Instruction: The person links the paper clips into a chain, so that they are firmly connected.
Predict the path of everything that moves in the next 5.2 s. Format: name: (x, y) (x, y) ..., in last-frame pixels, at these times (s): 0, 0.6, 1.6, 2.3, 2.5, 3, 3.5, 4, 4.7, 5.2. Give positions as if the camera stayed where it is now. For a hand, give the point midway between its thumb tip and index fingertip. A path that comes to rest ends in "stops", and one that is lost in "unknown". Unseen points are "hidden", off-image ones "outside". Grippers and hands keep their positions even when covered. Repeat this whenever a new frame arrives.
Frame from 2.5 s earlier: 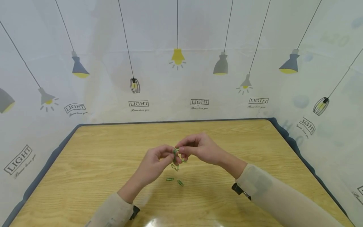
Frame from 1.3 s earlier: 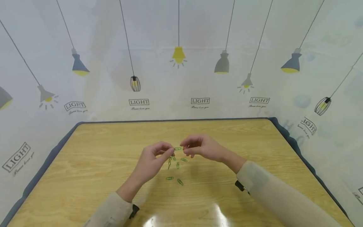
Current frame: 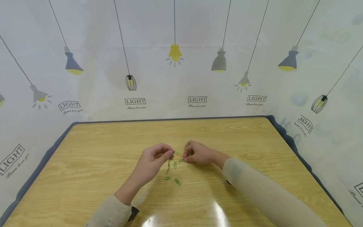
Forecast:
green paper clip: (181, 160) (183, 154) (179, 150) (178, 153) (178, 152) (177, 149) (176, 148) stops
right hand: (185, 157) (187, 152) (182, 145) (180, 147) (179, 146) (178, 145) (178, 144) (180, 153) (175, 161) (179, 160)

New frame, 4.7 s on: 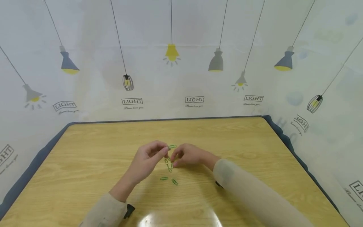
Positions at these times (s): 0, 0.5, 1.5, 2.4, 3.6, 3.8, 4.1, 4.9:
green paper clip: (172, 165) (175, 166) (178, 153) (172, 145) (173, 146) (173, 146) (174, 144) (171, 143)
right hand: (172, 161) (176, 160) (179, 151) (173, 141) (175, 142) (176, 142) (177, 140) (174, 140)

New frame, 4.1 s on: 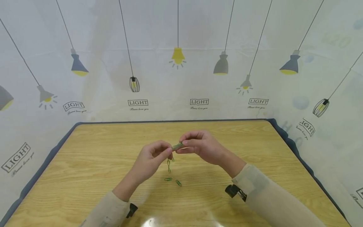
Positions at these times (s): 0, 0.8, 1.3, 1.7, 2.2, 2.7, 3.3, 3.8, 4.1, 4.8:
green paper clip chain: (168, 161) (174, 161) (171, 159) (163, 160) (159, 160) (161, 160) stops
green paper clip: (180, 145) (177, 144) (175, 143) (172, 142) (169, 142) stops
green paper clip: (179, 183) (179, 183) (179, 183) (179, 183) (179, 183) (179, 183) (181, 181) (183, 180) (184, 176) (184, 138)
left hand: (174, 148) (177, 145) (173, 145) (169, 145) stops
right hand: (182, 141) (178, 142) (179, 145) (179, 166) (178, 178) (178, 180) (181, 178) (182, 176) (185, 171) (185, 138)

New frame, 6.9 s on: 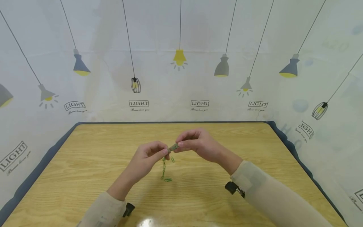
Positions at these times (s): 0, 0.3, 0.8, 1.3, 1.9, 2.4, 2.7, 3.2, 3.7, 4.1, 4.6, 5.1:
green paper clip chain: (164, 165) (168, 164) (162, 164) (161, 163) (158, 163) (152, 164) (153, 166) (155, 168) (158, 168) (159, 169) stops
green paper clip: (175, 147) (173, 144) (169, 145) (167, 144) (163, 144) (158, 146) (159, 148) (161, 149) (164, 150) (167, 151) (168, 151) hidden
green paper clip: (173, 159) (173, 159) (173, 159) (173, 159) (173, 159) (173, 159) (174, 159) (175, 161) (177, 159) (182, 154) (178, 144) (171, 147)
left hand: (171, 150) (172, 149) (168, 147) (165, 146) (160, 147) (156, 149) (157, 150) (159, 152) (162, 152) (164, 152) stops
right hand: (178, 142) (176, 141) (172, 142) (172, 153) (174, 155) (172, 157) (173, 157) (176, 158) (179, 157) (182, 151) (178, 141) (172, 143)

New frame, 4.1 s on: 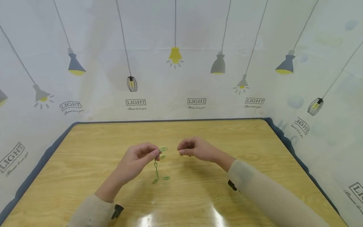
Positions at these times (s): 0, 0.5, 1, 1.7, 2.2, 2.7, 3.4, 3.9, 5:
green paper clip: (179, 152) (174, 142) (167, 145) (166, 148) (167, 148) (169, 146) (167, 148) (166, 147) (162, 145)
right hand: (179, 149) (176, 140) (169, 141) (167, 143) (168, 143) (171, 142) (169, 145) (169, 150) (170, 169)

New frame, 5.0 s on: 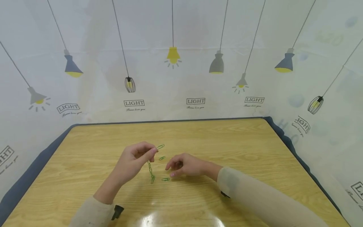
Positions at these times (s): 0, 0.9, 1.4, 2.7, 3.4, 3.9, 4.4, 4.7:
green paper clip chain: (150, 168) (150, 169) (150, 169) (155, 170) stops
green paper clip: (166, 179) (166, 183) (169, 177) (174, 147) (170, 151) stops
left hand: (158, 150) (158, 150) (158, 150) (165, 152) stops
right hand: (169, 170) (169, 178) (173, 172) (175, 144) (171, 146) stops

